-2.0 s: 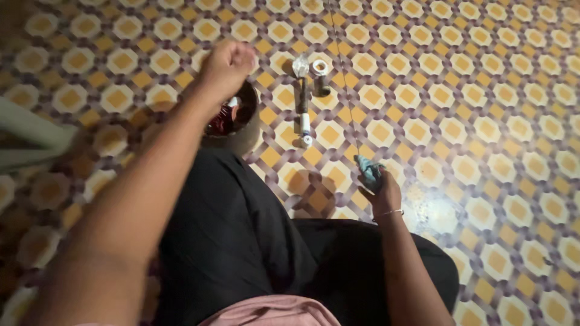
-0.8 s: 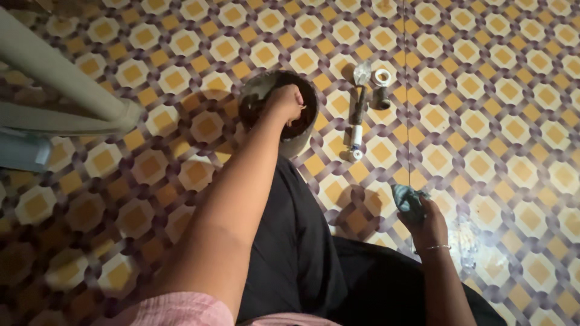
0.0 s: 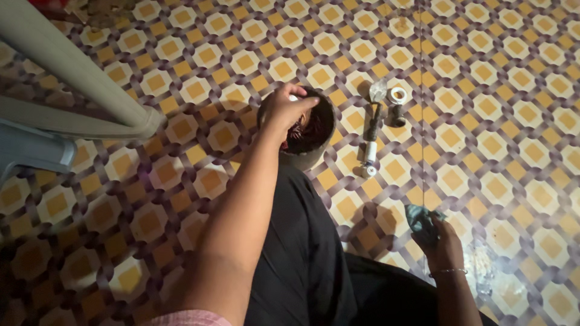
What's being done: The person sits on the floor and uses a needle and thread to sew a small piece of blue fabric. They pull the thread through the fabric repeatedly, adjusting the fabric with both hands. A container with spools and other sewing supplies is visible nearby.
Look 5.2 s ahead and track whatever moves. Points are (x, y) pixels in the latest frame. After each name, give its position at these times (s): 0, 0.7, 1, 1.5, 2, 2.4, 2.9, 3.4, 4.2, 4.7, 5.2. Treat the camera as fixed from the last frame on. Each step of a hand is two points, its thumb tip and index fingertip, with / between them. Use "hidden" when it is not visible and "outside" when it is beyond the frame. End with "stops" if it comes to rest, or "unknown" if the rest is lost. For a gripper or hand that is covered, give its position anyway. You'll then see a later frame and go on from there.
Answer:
blue-green cloth rag: (422, 224) (421, 223) (422, 223) (431, 226) (438, 216) (407, 209) (411, 212) (405, 209) (403, 220) stops
small red-handled knife: hidden hidden hidden (400, 184) (392, 204) (395, 206) (397, 207) (396, 200) stops
left hand: (315, 102)/(303, 96) (297, 128)/(294, 110) (293, 115)/(298, 110) (382, 180)/(384, 170) (385, 210)/(384, 211) (394, 211)/(387, 215) (392, 210)/(385, 219) (397, 199)/(387, 213) (404, 202)/(393, 213) stops
right hand: (416, 234)/(426, 217) (434, 219)/(429, 216) (440, 219)/(431, 215) (453, 224)/(442, 218) (447, 223)/(455, 215) (405, 213)/(407, 202) (407, 221)/(412, 207) (402, 220)/(413, 205) outside outside outside

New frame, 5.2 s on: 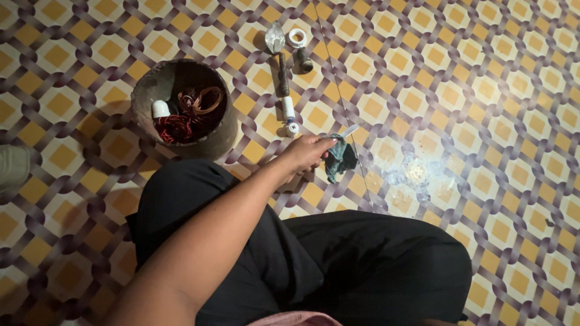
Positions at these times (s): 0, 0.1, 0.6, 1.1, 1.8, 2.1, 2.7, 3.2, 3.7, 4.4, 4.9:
blue-green cloth rag: (340, 158) (340, 155) (339, 152) (347, 159) (350, 162) (346, 165) (369, 155) (356, 159) (375, 152) (358, 153) (362, 151)
small red-handled knife: (330, 142) (330, 141) (331, 143) (331, 149) (334, 155) (334, 155) (334, 155) (333, 160) (332, 155) (334, 156) (336, 157)
left hand: (335, 141)/(330, 154) (333, 140)/(326, 154) (331, 139)/(319, 157) (330, 155)/(324, 156) (331, 156)/(322, 167) (330, 160)/(325, 167) (328, 157)/(321, 170) (328, 162)/(319, 175) (327, 149)/(324, 163) (332, 155)/(326, 159) (333, 158)/(327, 158)
right hand: (439, 254)/(450, 245) (446, 265)/(460, 253) (331, 170)/(355, 138) (334, 164)/(339, 148) (344, 164)/(345, 147) (341, 170)/(343, 152) (379, 149)/(381, 148) (353, 160)/(358, 144) (375, 145)/(391, 142) (355, 157)/(361, 142) (360, 150)/(366, 143)

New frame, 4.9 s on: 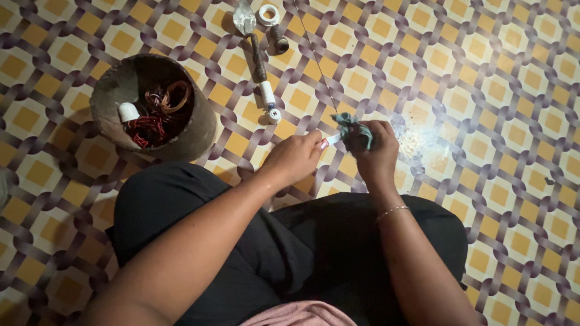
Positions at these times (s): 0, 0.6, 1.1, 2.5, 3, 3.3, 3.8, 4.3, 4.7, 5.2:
blue-green cloth rag: (353, 133) (355, 131) (358, 130) (354, 141) (346, 148) (359, 143) (360, 140) (350, 147) (337, 152) (346, 148)
right hand: (351, 132)/(357, 124) (353, 129)/(362, 120) (352, 126)/(362, 121) (362, 132)/(354, 131) (355, 137)/(344, 141) (365, 131)/(356, 134) (372, 129)/(360, 133) (360, 135)/(350, 139) (339, 142)/(332, 154) (344, 136)/(340, 146)

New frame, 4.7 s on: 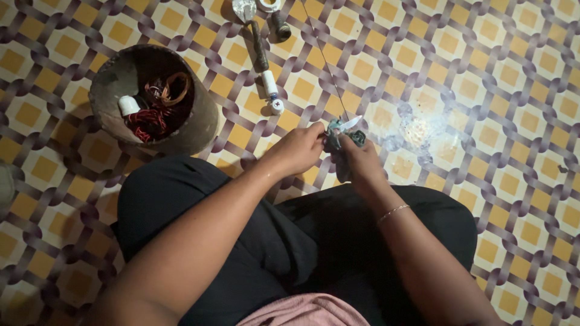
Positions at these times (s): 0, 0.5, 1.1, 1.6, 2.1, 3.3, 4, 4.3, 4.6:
blue-green cloth rag: (340, 145) (349, 141) (340, 144) (360, 132) (355, 136) (339, 146) (343, 140) (358, 136) (342, 147)
right hand: (341, 135)/(335, 147) (346, 128)/(342, 138) (343, 133)/(336, 148) (368, 121)/(354, 126) (365, 125)/(351, 128) (344, 134)/(334, 144) (350, 129)/(338, 138) (365, 121)/(353, 126) (348, 133)/(336, 141)

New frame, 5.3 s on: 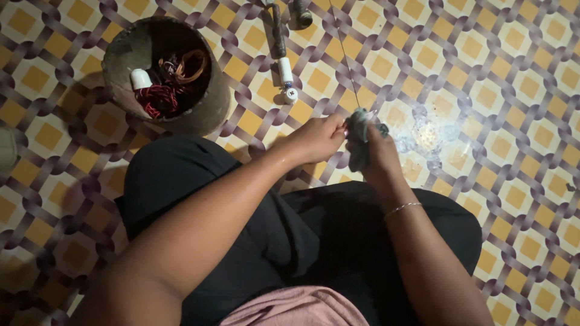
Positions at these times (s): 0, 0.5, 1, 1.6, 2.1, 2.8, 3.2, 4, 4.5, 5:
blue-green cloth rag: (361, 137) (397, 132) (362, 128) (349, 138) (347, 141) (377, 126) (354, 128) (378, 127) (349, 108) (348, 118)
small red-handled knife: (347, 129) (352, 128) (336, 107) (332, 114) (335, 131) (335, 125) (339, 125) (344, 127) (342, 127) (340, 132)
left hand: (344, 130)/(338, 131) (347, 130)/(338, 132) (337, 122)/(331, 110) (338, 101)/(324, 95) (340, 127)/(319, 141) (338, 125)/(323, 127) (339, 124)/(331, 132) (344, 126)/(332, 136) (338, 128)/(334, 141) (337, 133)/(333, 142)
right hand: (369, 124)/(354, 126) (411, 117)/(396, 115) (365, 121)/(354, 114) (341, 148)/(346, 121) (347, 146)/(352, 128) (372, 128)/(374, 118) (365, 119)/(346, 130) (380, 114)/(368, 118) (350, 123)/(347, 111) (353, 128)/(355, 120)

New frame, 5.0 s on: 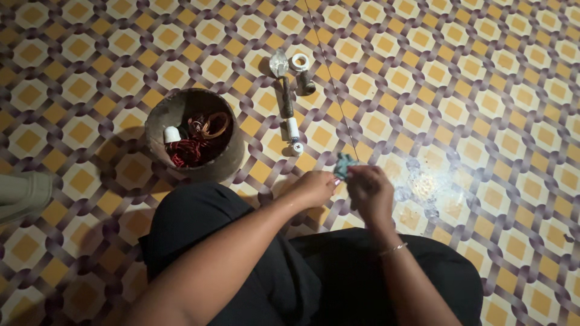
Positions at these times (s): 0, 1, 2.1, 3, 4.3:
left hand: (335, 181)/(332, 189) (334, 182)/(331, 186) (333, 177)/(328, 184) (330, 170)/(328, 180) (332, 171)/(326, 180)
right hand: (350, 177)/(351, 170) (352, 178)/(352, 171) (343, 175)/(342, 162) stops

